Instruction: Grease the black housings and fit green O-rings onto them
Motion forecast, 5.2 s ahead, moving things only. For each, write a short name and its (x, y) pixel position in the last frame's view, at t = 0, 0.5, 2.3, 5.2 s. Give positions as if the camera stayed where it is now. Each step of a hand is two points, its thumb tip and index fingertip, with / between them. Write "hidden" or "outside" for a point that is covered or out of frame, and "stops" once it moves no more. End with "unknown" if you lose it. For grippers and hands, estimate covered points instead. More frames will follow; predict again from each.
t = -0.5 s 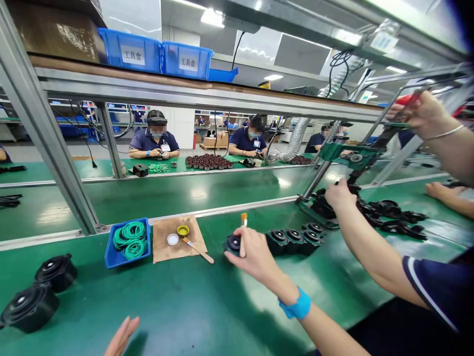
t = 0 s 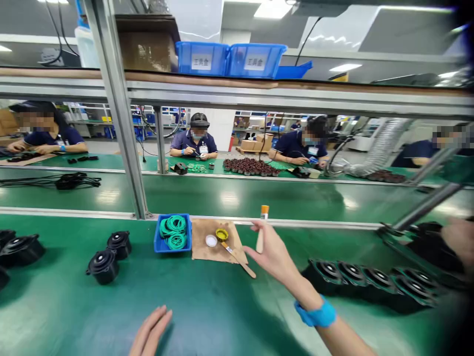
wooden-handled brush: (261, 229) (187, 215) (182, 294) (234, 229)
black round housing: (102, 266) (102, 266) (165, 321) hidden
right hand: (246, 242)/(250, 223) (177, 223)/(181, 221) (177, 340)/(182, 329) (228, 223)/(234, 235)

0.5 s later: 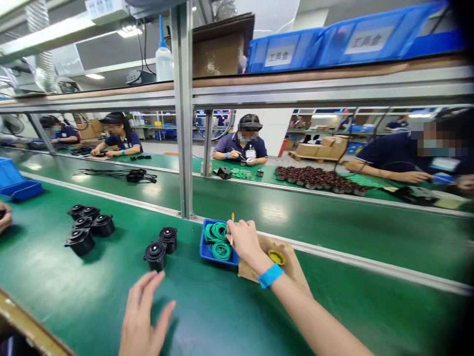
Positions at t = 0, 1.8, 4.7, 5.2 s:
wooden-handled brush: (233, 223) (230, 313) (295, 253) (297, 255)
black round housing: (155, 255) (212, 336) hidden hidden
right hand: (221, 230)/(225, 228) outside/(230, 353) (286, 244)/(293, 261) (285, 247)/(290, 258)

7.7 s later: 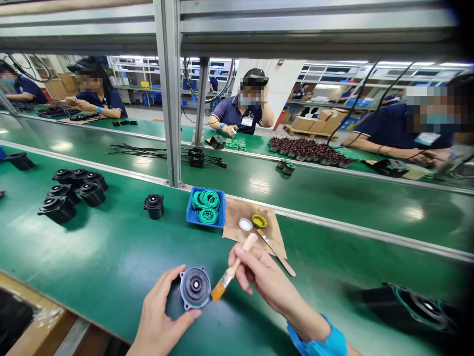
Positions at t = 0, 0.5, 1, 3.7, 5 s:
wooden-handled brush: (234, 267) (228, 268) (235, 262) (216, 322) (272, 265)
black round housing: (195, 288) (195, 288) (199, 299) (203, 299) (195, 299)
green O-ring: (195, 287) (196, 289) (199, 300) (207, 294) (195, 296)
left hand: (197, 303)/(184, 269) (199, 305)/(186, 272) (201, 314)/(192, 275) (195, 307)/(199, 288) (198, 325)/(185, 281)
right hand: (234, 244)/(230, 266) (225, 248)/(223, 268) (231, 248)/(226, 270) (232, 353)/(221, 345) (262, 270)/(246, 273)

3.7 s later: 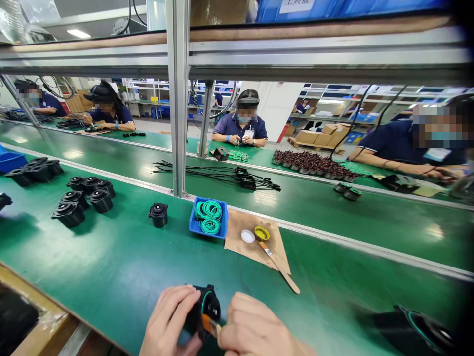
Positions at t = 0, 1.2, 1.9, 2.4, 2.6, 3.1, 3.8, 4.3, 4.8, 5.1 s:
wooden-handled brush: (215, 328) (270, 274) (194, 284) (392, 290) (363, 266) (214, 201) (210, 260) (217, 284) (216, 323) (247, 278)
black round housing: (203, 309) (196, 310) (194, 318) (384, 318) (379, 316) (366, 310) stops
black round housing: (158, 215) (158, 215) (158, 215) (158, 215) (158, 215) (180, 280) (187, 295) (187, 292) (189, 296) (192, 302)
green O-ring: (208, 308) (195, 309) hidden hidden hidden (378, 308) stops
green O-ring: hidden hidden hidden hidden hidden hidden (193, 297) (193, 300) (193, 301) (197, 307)
left hand: (195, 317)/(199, 297) (198, 337)/(185, 290) unknown
right hand: outside/(219, 354) (260, 279)/(244, 281) (196, 342)/(199, 308) (382, 320)/(381, 305) (328, 277)/(336, 268) (208, 209)/(212, 209) (194, 279)/(206, 278) (201, 318)/(213, 319) (213, 331)/(201, 341) (251, 294)/(231, 285)

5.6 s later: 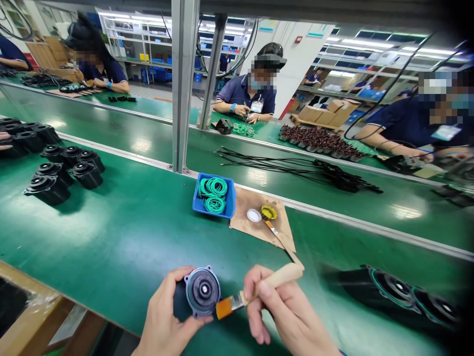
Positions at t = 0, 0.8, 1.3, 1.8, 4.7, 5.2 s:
wooden-handled brush: (259, 289) (250, 269) (258, 294) (245, 282) (373, 259) (234, 220)
black round housing: (202, 291) (203, 293) (204, 299) (212, 316) (384, 292) hidden
green O-ring: (203, 290) (204, 292) (203, 298) (209, 313) (368, 278) hidden
left hand: (206, 309)/(193, 273) (210, 311)/(192, 275) (209, 315)/(194, 278) (209, 318)/(204, 290) (181, 299)/(185, 269) (58, 170)/(51, 160)
right hand: (256, 276)/(247, 300) (238, 262)/(238, 303) (251, 288)/(253, 336) (236, 285)/(232, 315) (351, 270)/(354, 264) unknown

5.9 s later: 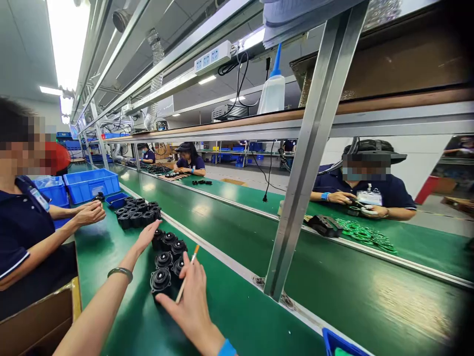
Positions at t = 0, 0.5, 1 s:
wooden-handled brush: (187, 274) (183, 266) outside
cluster of black housings: (170, 263) (176, 265) outside
left hand: (164, 224)/(162, 220) (179, 240)/(178, 234) (221, 305)/(216, 290)
right hand: (157, 299)/(180, 254) (155, 291)/(177, 255) outside/(209, 352)

